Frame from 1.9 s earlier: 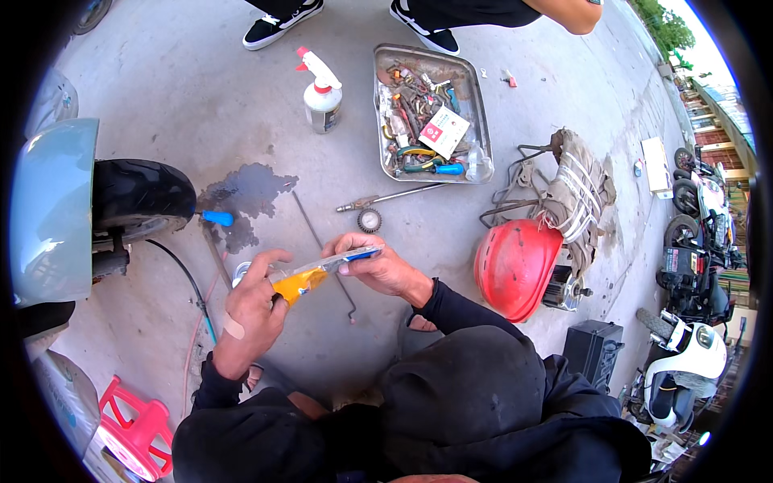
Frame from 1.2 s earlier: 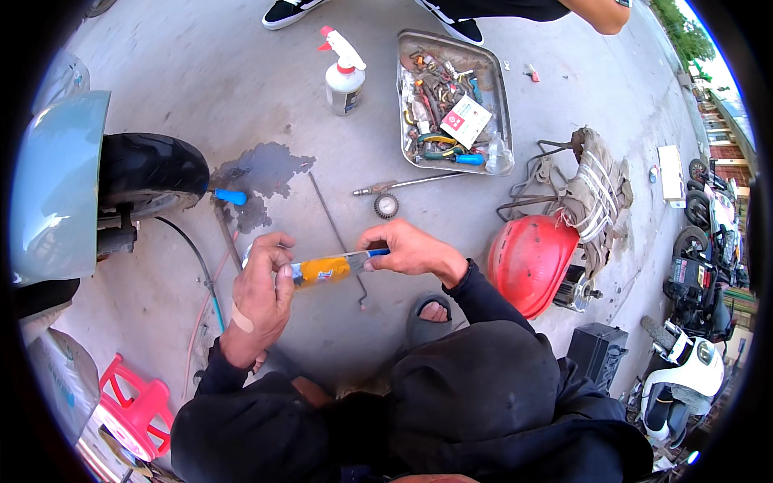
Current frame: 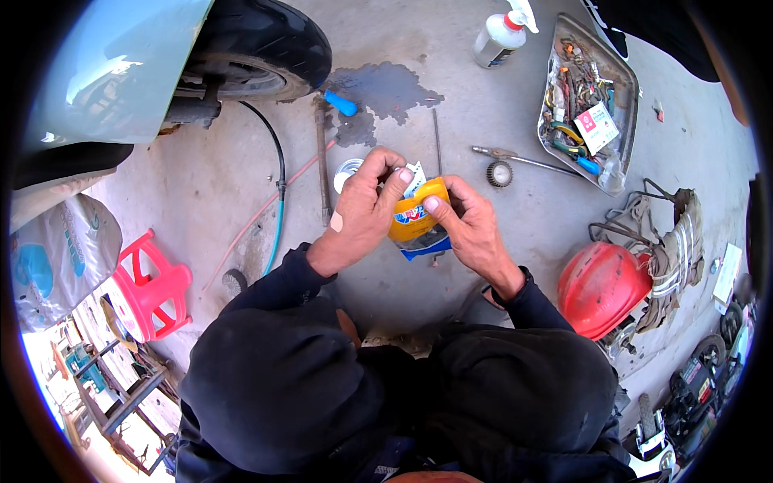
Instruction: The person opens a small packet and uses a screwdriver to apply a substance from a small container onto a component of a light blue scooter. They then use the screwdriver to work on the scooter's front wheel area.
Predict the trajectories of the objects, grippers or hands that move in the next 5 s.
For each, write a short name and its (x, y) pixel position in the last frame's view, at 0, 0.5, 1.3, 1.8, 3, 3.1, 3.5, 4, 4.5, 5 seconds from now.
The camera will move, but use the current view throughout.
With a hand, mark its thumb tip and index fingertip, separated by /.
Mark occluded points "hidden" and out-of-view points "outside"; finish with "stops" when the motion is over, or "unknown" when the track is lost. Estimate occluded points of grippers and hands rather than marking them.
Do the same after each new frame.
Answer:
yellow and blue foil packet: (420, 220) (422, 227) (443, 184) (419, 200) (411, 256) (411, 258) (414, 251) (403, 241) (426, 201) (444, 196)
blue and white sheet of repair strips: (414, 178) (417, 182) (420, 188) (408, 170) (355, 155) (353, 155) (392, 177) (378, 179) (372, 202) (348, 156)
left hand: (410, 176)/(404, 173) (418, 184)/(411, 176) (425, 192)/(419, 178) (399, 158)/(405, 160) (348, 140)/(359, 146) (341, 139)/(351, 145) (388, 163)/(391, 169) (357, 136)/(364, 138) (361, 147)/(366, 153) (340, 165)/(346, 158)
right hand: (429, 197)/(423, 195) (433, 173)/(430, 180) (456, 143)/(448, 148) (395, 231)/(427, 147) (405, 211)/(410, 208) (406, 214)/(409, 208) (393, 237)/(402, 205) (410, 255)/(412, 235) (430, 201)/(427, 184) (456, 200)/(457, 177)

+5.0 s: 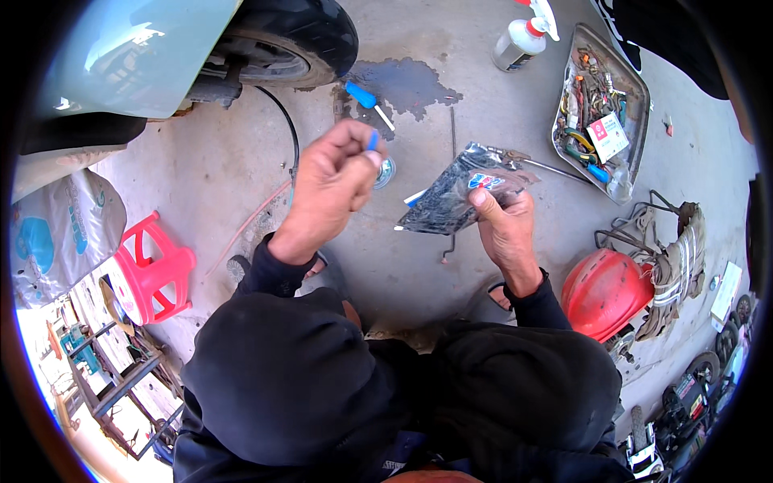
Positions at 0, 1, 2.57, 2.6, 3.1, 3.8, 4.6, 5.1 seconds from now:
yellow and blue foil packet: (461, 191) (455, 182) (441, 187) (441, 187) (452, 181) (457, 180) (521, 167) (593, 115)
blue and white sheet of repair strips: (373, 142) (414, 160) (437, 201) (438, 198) (471, 209) (464, 192) hidden hidden
left hand: (364, 151)/(372, 144) (406, 170)/(407, 155) (417, 193)/(429, 183) (416, 194)/(429, 185) (434, 209)/(441, 187) (434, 211)/(445, 188) (436, 188)/(442, 159) (420, 152)/(436, 145)
right hand: (474, 195)/(476, 173) (466, 190)/(465, 174) (460, 198)/(458, 180) (459, 199)/(458, 179) (480, 207)/(476, 194) (469, 215)/(471, 170) (557, 186)/(553, 164) (482, 196)/(490, 156)

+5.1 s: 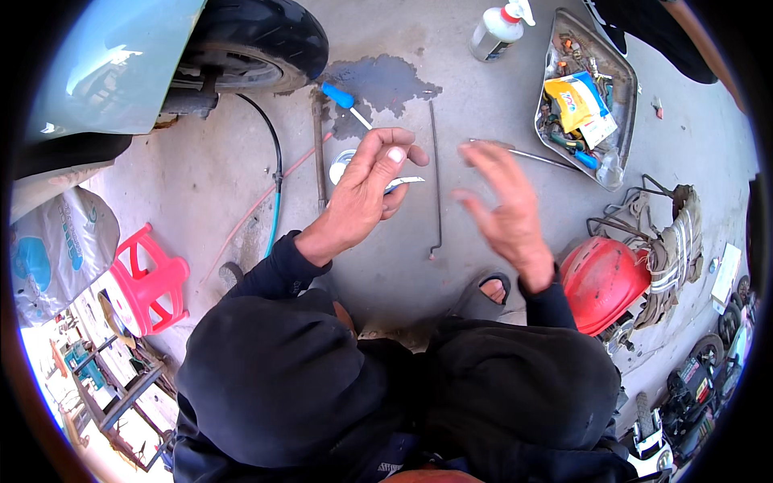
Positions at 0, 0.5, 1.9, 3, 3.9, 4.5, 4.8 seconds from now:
yellow and blue foil packet: (575, 99) (575, 99) (575, 99) (575, 99) (575, 99) (602, 85) (621, 91)
thin repair strip with blue ends: (402, 182) (395, 199) (453, 155) (424, 189) (391, 186) (398, 197) (400, 193)
left hand: (395, 151)/(412, 143) (384, 144)/(414, 154) (338, 131)/(347, 128) (415, 186)/(414, 179) (383, 187)/(386, 176) (391, 203)/(398, 192) (392, 201)/(398, 190)
right hand: (463, 191)/(467, 149) (420, 201)/(417, 188) (457, 187)/(454, 186) (430, 215)/(425, 212) (525, 135)/(540, 112) (606, 115)/(603, 108) (617, 103)/(630, 99)

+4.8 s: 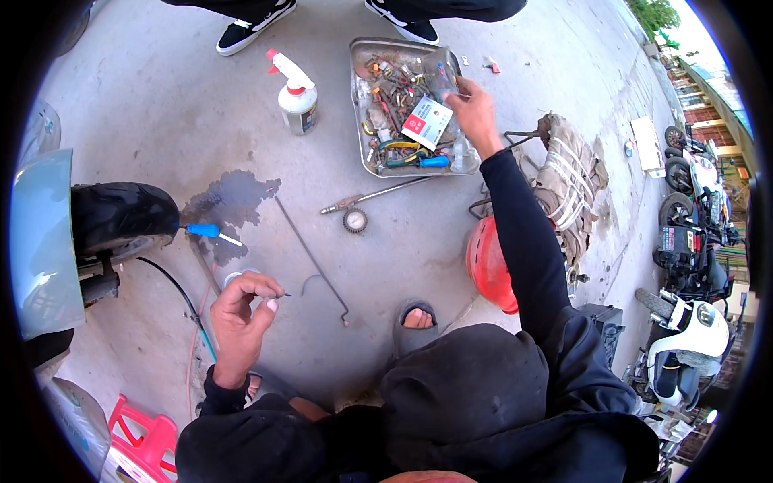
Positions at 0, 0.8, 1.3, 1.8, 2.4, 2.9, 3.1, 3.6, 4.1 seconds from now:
yellow and blue foil packet: (441, 80) (398, 83) stops
thin repair strip with blue ends: (273, 296) (268, 296) (235, 285) (242, 295) (251, 305) (247, 299) (244, 275) (242, 269) (252, 267)
blue-handled screwdriver-like tool: (431, 162) (431, 162) (431, 162) (430, 161) (429, 160) (402, 193) (348, 244) (318, 278) (314, 261)
small white and pink box: (426, 123) (437, 97) (424, 114) stops
left hand: (272, 304)/(269, 295) (265, 302)/(261, 293) (229, 292)/(222, 286) (235, 301)/(228, 294) (239, 303)/(235, 297) (241, 285)/(239, 282) (260, 272)/(257, 256) (269, 262)/(261, 258) (274, 264)/(273, 273)
right hand: (442, 93)/(455, 79) (443, 103)/(444, 92) (443, 113)/(441, 111) (409, 138)/(407, 138) (427, 165)/(430, 155) (407, 198)/(404, 183) (356, 248)/(347, 227) (326, 282)/(318, 265) (340, 268)/(325, 252)

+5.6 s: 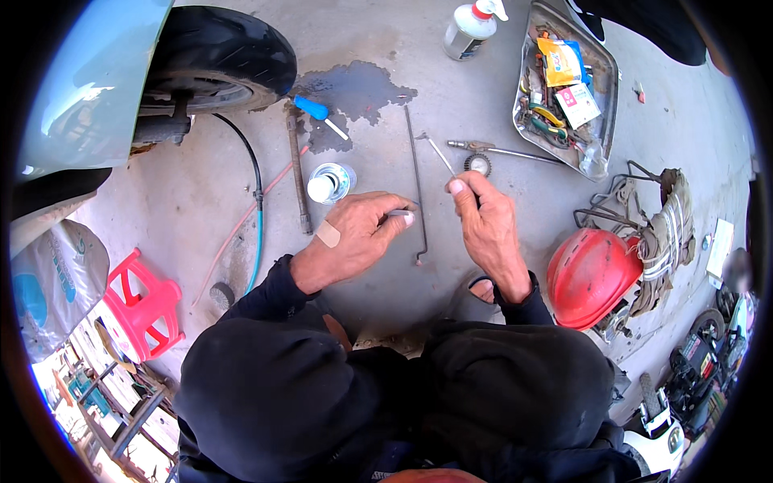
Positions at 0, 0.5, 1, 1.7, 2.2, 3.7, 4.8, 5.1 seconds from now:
thin repair strip with blue ends: (397, 214) (373, 159) (404, 196) (434, 182) (443, 192) (441, 194) (449, 176) (447, 182)
blue-handled screwdriver-like tool: (453, 174) (448, 226) (462, 195) (483, 201) (487, 204) (484, 205) (491, 196) (486, 194)
left hand: (412, 216)/(408, 208) (403, 172)/(395, 170) (420, 220)/(416, 197) (416, 229)/(406, 201) (401, 204)/(401, 192) (407, 209)/(417, 208) (414, 197)/(413, 178) (417, 207)/(421, 186)
right hand: (462, 183)/(463, 187) (440, 203)/(432, 221) (437, 188)/(434, 189) (471, 172)/(467, 174) (476, 179)/(470, 182) (485, 171)/(474, 174) (491, 160)/(482, 165) (481, 156)/(474, 162)

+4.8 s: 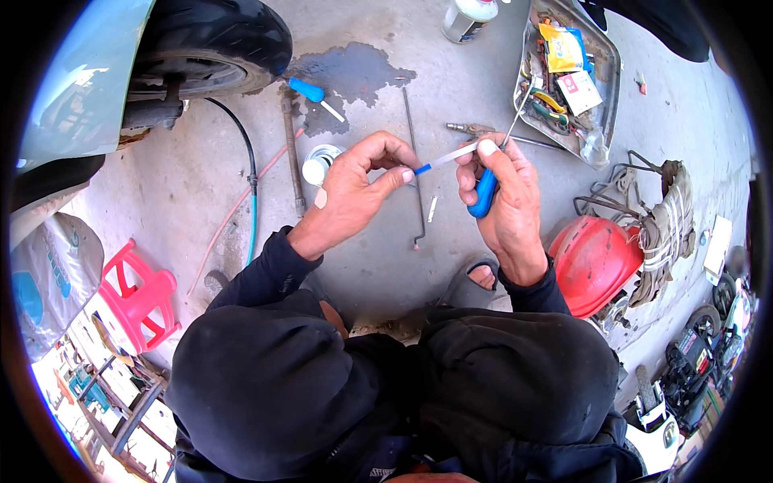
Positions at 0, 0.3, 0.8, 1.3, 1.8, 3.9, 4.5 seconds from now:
thin repair strip with blue ends: (446, 158) (444, 164) (441, 164) (437, 165) (432, 170) (436, 166) (411, 176)
blue-handled screwdriver-like tool: (489, 179) (484, 177) (474, 180) (471, 182) (470, 184) (465, 184) (442, 201)
left hand: (410, 179)/(409, 160) (413, 190)/(417, 168) (415, 199)/(429, 175) (420, 196)/(424, 172) (417, 206)/(416, 194) (412, 200)/(422, 178) (398, 179)/(418, 159)
right hand: (489, 141)/(480, 146) (479, 137)/(472, 144) (465, 143)/(458, 152) (462, 144)/(457, 151) (460, 145)/(455, 152) (464, 152)/(453, 168) (433, 176)/(423, 190)

